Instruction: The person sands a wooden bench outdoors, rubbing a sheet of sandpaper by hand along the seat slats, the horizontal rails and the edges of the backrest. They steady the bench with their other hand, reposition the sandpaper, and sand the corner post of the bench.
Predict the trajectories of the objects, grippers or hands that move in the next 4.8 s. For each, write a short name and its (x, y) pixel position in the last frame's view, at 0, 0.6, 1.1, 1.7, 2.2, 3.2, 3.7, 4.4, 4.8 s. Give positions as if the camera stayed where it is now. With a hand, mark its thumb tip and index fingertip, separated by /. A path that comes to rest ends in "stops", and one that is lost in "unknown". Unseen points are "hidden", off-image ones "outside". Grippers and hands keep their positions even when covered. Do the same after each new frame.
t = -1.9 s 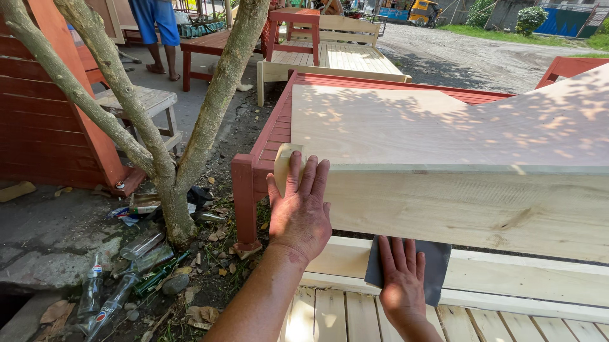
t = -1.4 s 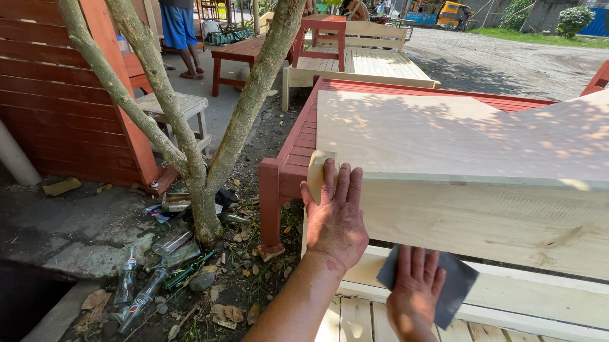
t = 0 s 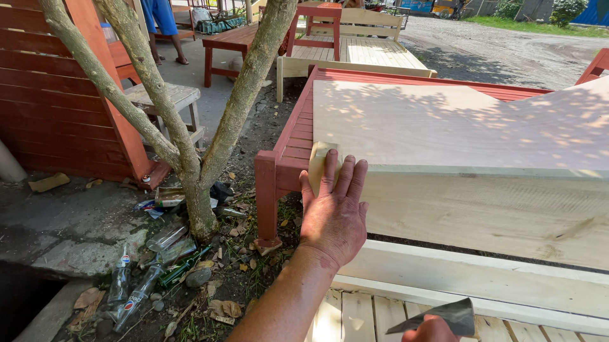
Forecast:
dark gray sandpaper sheet: (442, 318) (444, 299) (488, 305) (545, 310) (503, 301) (419, 273) (416, 271) (435, 273) (556, 299)
left hand: (364, 204)/(361, 161) (363, 207)/(361, 162) (362, 292)/(377, 249) (381, 274)/(383, 239) (376, 273)/(383, 240) (385, 251)/(382, 242) (381, 245)/(386, 237) (377, 251)/(372, 235) (381, 253)/(381, 242)
right hand: (418, 293)/(425, 286) (442, 291)/(438, 276) (498, 303)/(492, 291) (552, 298)/(545, 293) (501, 290)/(531, 291) (396, 292)/(424, 257) (406, 285)/(407, 241) (428, 287)/(416, 248) (521, 291)/(549, 253)

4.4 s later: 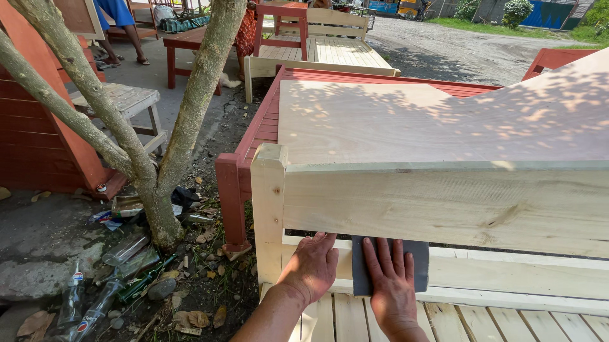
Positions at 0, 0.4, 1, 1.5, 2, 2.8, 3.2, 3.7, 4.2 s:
dark gray sandpaper sheet: (390, 266) (496, 282) (497, 279) (474, 276) (386, 267) (495, 279) (379, 265) (429, 270) (498, 277)
right hand: (385, 280)/(372, 243) (467, 276)/(490, 239) (477, 275)/(478, 235) (466, 282)/(457, 241) (384, 282)/(369, 245) (469, 290)/(482, 243) (376, 278)/(358, 240) (420, 277)/(412, 233) (479, 273)/(476, 238)

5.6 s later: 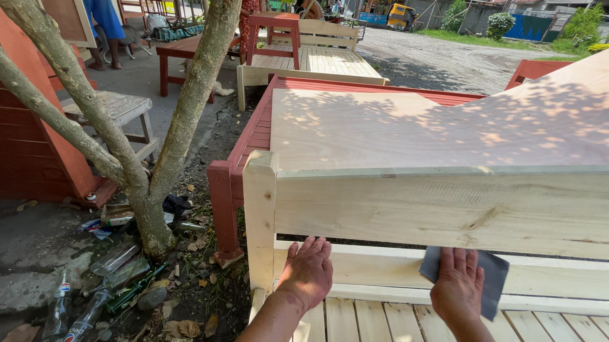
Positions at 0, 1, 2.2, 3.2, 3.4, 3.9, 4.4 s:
dark gray sandpaper sheet: (464, 278) (409, 270) (366, 267) (482, 276) (435, 271) (485, 276) (405, 268)
left hand: (326, 258)/(326, 242) (324, 257)/(324, 242) (324, 259)/(324, 242) (325, 259)/(325, 242) (325, 261)/(326, 243) (312, 265)/(317, 242) (294, 271)/(309, 240)
right hand: (448, 277)/(449, 239) (405, 278)/(388, 239) (363, 274)/(353, 239) (466, 274)/(460, 241) (423, 270)/(418, 237) (469, 271)/(463, 240) (400, 275)/(386, 240)

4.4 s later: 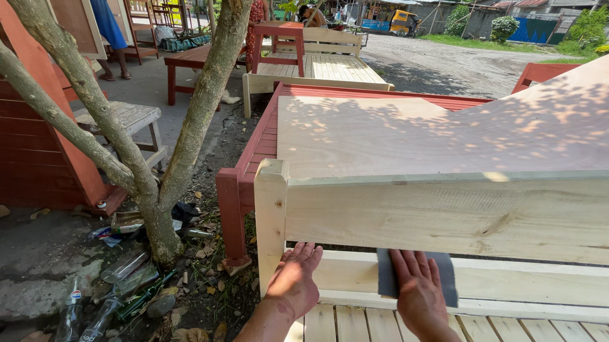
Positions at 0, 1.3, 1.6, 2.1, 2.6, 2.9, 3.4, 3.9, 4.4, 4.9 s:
dark gray sandpaper sheet: (416, 276) (413, 274) (486, 286) (540, 289) (530, 289) (509, 289) (562, 293) (587, 291) (548, 288) (443, 280)
left hand: (303, 279)/(318, 247) (304, 278)/(316, 247) (304, 279)/(316, 246) (312, 281)/(314, 245) (402, 296)/(404, 255) (413, 297)/(415, 254) (417, 298)/(424, 255) (415, 298)/(429, 255) (412, 296)/(426, 252) (397, 295)/(401, 252)
right hand: (411, 283)/(396, 247) (409, 283)/(393, 245) (466, 285)/(467, 246) (523, 291)/(513, 248) (521, 300)/(509, 249) (496, 298)/(494, 255) (542, 290)/(541, 253) (570, 291)/(557, 259) (540, 293)/(525, 259) (438, 289)/(423, 252)

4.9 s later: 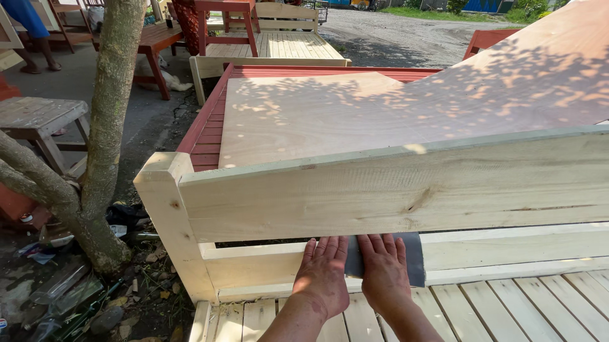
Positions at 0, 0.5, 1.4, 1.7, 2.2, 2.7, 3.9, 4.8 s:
dark gray sandpaper sheet: (384, 258) (370, 258) (256, 263) (257, 267) (264, 267) (263, 268) (263, 267) (255, 272)
left hand: (336, 281)/(340, 236) (256, 288)/(251, 240) (208, 303)/(206, 298) (204, 302)/(205, 292) (198, 275)/(199, 259) (201, 282)/(204, 271) (201, 275)/(196, 263) (200, 277)/(210, 262)
right hand: (380, 269)/(365, 232) (358, 258)/(349, 231) (240, 287)/(222, 239) (238, 289)/(221, 242) (255, 287)/(227, 250) (251, 285)/(223, 250) (245, 283)/(227, 244) (232, 282)/(242, 232)

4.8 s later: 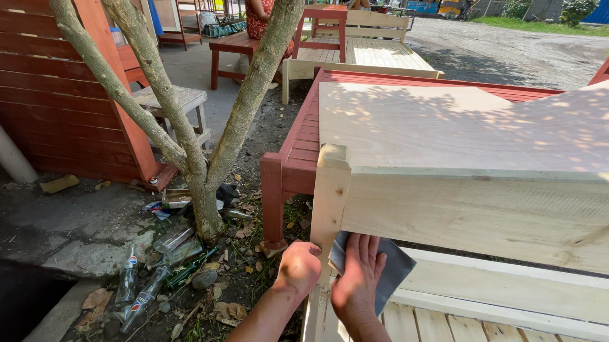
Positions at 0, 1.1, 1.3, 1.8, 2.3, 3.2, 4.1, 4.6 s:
dark gray sandpaper sheet: (371, 268) (369, 273) (361, 271) (372, 272) (373, 272) (376, 268) (380, 259) (375, 267)
left hand: (312, 261)/(319, 249) (306, 256)/(311, 255) (308, 253)/(313, 250) (313, 259)/(316, 250) (312, 265)/(316, 257) (320, 269)/(323, 265) (318, 267)/(322, 266) (318, 263)/(324, 261)
right hand: (346, 272)/(363, 228) (347, 285)/(350, 239) (331, 273)/(339, 236) (343, 267)/(343, 235) (345, 273)/(339, 240) (356, 275)/(347, 236) (359, 264)/(337, 235) (360, 274)/(340, 233)

